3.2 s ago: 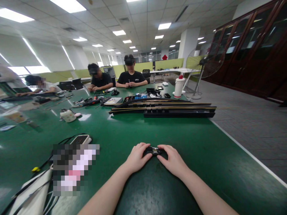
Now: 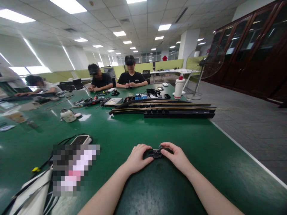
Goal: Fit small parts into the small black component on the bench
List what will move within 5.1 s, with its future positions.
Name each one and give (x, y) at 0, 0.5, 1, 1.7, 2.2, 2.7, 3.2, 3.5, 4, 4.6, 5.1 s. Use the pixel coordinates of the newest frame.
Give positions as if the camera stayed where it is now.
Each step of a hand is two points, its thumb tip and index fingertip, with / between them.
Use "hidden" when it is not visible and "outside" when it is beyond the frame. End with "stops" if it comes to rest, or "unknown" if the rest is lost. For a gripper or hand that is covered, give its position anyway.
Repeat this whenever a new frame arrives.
small grey metallic part: (161, 147) (164, 144) (167, 141) (169, 140) (163, 145) (157, 151) stops
right hand: (161, 150)/(160, 146) (164, 147)/(164, 143) (168, 143)/(168, 139) (170, 141)/(170, 138) (163, 147)/(163, 143) (159, 154)/(157, 149) (157, 159)/(154, 155) (159, 159)/(155, 146) (159, 157)/(157, 147) (159, 156)/(157, 150) (159, 156)/(157, 150)

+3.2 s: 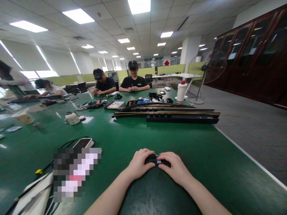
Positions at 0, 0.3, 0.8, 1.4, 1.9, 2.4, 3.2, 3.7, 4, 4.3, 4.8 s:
small grey metallic part: (158, 158) (158, 158) (157, 158) (157, 159) (158, 158) (158, 159) (160, 158) (166, 153) (169, 151) (171, 150) (173, 150)
right hand: (160, 166)/(157, 160) (161, 165)/(158, 152) (162, 163)/(160, 153) (162, 162)/(159, 155) (162, 162)/(160, 156) (158, 165)/(156, 156) (162, 161)/(160, 156) (166, 156)/(166, 151) (168, 155)/(169, 150) (172, 152)/(172, 149) (175, 151)/(175, 148)

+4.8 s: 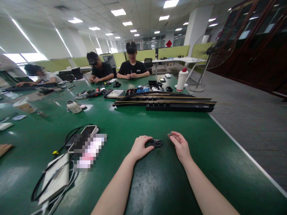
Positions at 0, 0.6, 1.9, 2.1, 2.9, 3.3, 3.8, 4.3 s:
small grey metallic part: (170, 135) (168, 135) (156, 142) (156, 142) (155, 142) (155, 143) (155, 143) (158, 142)
right hand: (170, 136)/(171, 134) (168, 137)/(169, 134) (158, 148)/(155, 141) (158, 147)/(156, 139) (159, 144)/(157, 140) (157, 148)/(155, 143) (157, 149)/(155, 145) (159, 145)/(158, 142)

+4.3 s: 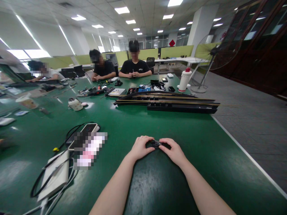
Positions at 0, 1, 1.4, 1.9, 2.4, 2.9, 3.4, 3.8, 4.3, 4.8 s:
small grey metallic part: (159, 143) (167, 137) (171, 135) (176, 134) (173, 135) (167, 138) (157, 144) stops
right hand: (160, 146)/(159, 142) (167, 139)/(168, 136) (172, 136)/(172, 133) (178, 135)/(177, 132) (176, 136)/(176, 133) (167, 139)/(167, 136) (158, 149)/(156, 145) (160, 148)/(158, 140) (165, 140)/(161, 140) (165, 140)/(161, 139)

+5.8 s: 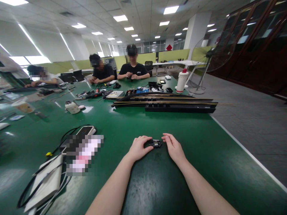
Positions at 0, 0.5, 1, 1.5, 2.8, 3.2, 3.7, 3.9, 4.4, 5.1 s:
small grey metallic part: (156, 143) (156, 142) (156, 142) (156, 142) (156, 142) (155, 142) (155, 142) (155, 142) (157, 142) (164, 135)
right hand: (166, 136)/(162, 135) (167, 134)/(164, 134) (168, 134)/(164, 134) (168, 134)/(165, 133) (157, 146)/(155, 143) (157, 146)/(155, 143) (157, 146)/(156, 143) (157, 146)/(156, 143) (159, 143)/(157, 141) (165, 136)/(165, 133)

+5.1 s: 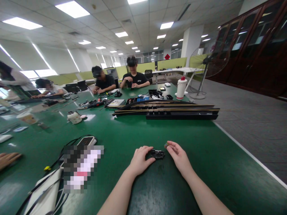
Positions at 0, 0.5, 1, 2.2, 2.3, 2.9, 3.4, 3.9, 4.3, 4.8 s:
small grey metallic part: (166, 146) (170, 143) (172, 143) (157, 152) stops
right hand: (167, 146)/(167, 143) (172, 143)/(171, 141) (173, 143)/(172, 140) (159, 159)/(156, 155) (159, 159)/(156, 155) (160, 158)/(155, 155) (161, 158)/(156, 155) (160, 158)/(156, 156) (161, 159)/(158, 149) (161, 158)/(158, 150)

